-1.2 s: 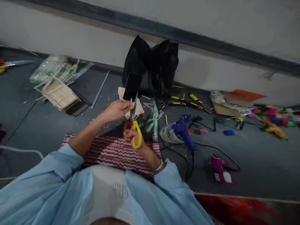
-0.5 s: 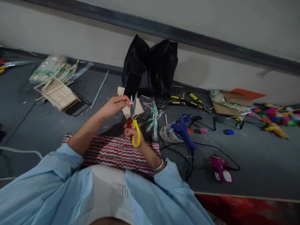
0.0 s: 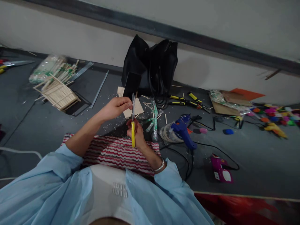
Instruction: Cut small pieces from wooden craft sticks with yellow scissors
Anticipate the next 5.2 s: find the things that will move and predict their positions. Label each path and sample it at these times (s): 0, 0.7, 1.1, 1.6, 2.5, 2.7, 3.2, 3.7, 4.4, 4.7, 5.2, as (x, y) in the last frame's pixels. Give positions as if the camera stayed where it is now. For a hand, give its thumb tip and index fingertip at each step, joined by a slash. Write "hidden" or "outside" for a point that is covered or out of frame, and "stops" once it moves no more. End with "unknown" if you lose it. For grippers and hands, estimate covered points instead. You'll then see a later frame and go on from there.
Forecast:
left hand: (131, 104)/(131, 108) (132, 105)/(132, 109) (133, 105)/(131, 108) (133, 106)/(132, 108) (132, 106)/(130, 110) (133, 105)/(129, 110) (131, 106)/(127, 112) (133, 98)/(130, 106) (132, 102)/(130, 109) (134, 103)/(132, 110) (134, 105)/(132, 109)

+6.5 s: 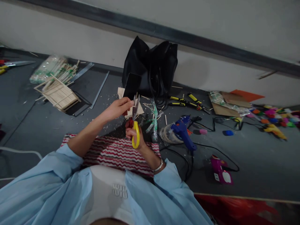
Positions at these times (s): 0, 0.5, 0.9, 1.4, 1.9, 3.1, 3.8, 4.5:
right hand: (127, 130)/(129, 128) (126, 134)/(129, 131) (126, 136)/(128, 129) (126, 138)/(127, 130) (127, 139)/(126, 130) (127, 130)/(129, 123) stops

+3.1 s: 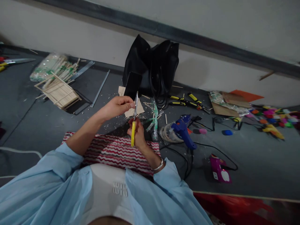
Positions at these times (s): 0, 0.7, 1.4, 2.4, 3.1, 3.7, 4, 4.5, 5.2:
left hand: (135, 105)/(133, 108) (135, 107)/(133, 109) (135, 107)/(134, 110) (136, 106)/(134, 108) (133, 102)/(129, 109) (134, 99)/(132, 100) stops
right hand: (127, 129)/(130, 122) (129, 130)/(129, 121) (128, 128)/(130, 121) (128, 127)/(130, 124) (124, 135)/(127, 129) (127, 131)/(130, 126) (127, 129)/(128, 126) (127, 129)/(129, 124) (127, 129)/(128, 121)

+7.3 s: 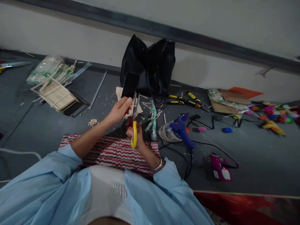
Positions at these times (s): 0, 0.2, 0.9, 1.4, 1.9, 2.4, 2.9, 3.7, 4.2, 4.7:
left hand: (131, 99)/(131, 107) (130, 99)/(128, 111) (130, 99)/(127, 111) (129, 99)/(130, 102) (131, 101)/(128, 103) (131, 100)/(127, 102) (131, 98)/(127, 103) (133, 104)/(132, 107) stops
right hand: (126, 130)/(127, 126) (123, 133)/(125, 130) (123, 136)/(125, 130) (125, 131)/(127, 126) (124, 130)/(126, 127) (124, 131)/(125, 124) (125, 129)/(126, 126) (127, 128)/(129, 122) stops

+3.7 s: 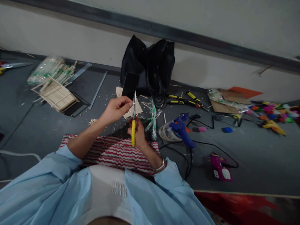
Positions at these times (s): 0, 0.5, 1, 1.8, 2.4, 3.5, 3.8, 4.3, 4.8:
scissors with yellow and red handles: (134, 119) (133, 119) (133, 120) (134, 120) (133, 119) (130, 124) (130, 125) stops
thin wooden craft stick: (133, 104) (133, 104) (133, 104) (133, 105) (132, 104) (131, 109) (131, 111) stops
left hand: (133, 104)/(132, 107) (132, 105)/(131, 108) (132, 105)/(132, 108) (134, 106)/(131, 109) (132, 103)/(130, 110) (130, 102)/(128, 113) stops
right hand: (127, 128)/(129, 122) (128, 129)/(128, 121) (128, 129)/(129, 123) (128, 128)/(130, 124) (127, 129)/(128, 121) (122, 134)/(124, 129) (120, 135)/(126, 132) (120, 136)/(126, 132) (119, 139)/(124, 133)

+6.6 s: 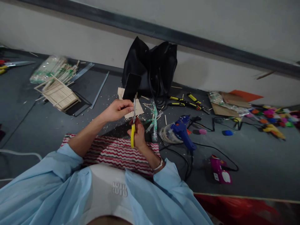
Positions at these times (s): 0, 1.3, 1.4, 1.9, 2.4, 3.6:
left hand: (135, 108)/(133, 111) (134, 109)/(134, 109) (135, 109)/(135, 110) (134, 109)/(133, 111) (133, 108)/(132, 111) (131, 103)/(127, 115)
right hand: (129, 130)/(130, 124) (127, 131)/(129, 123) (128, 132)/(130, 122) (127, 134)/(127, 122) (128, 132)/(128, 125) (120, 135)/(124, 132)

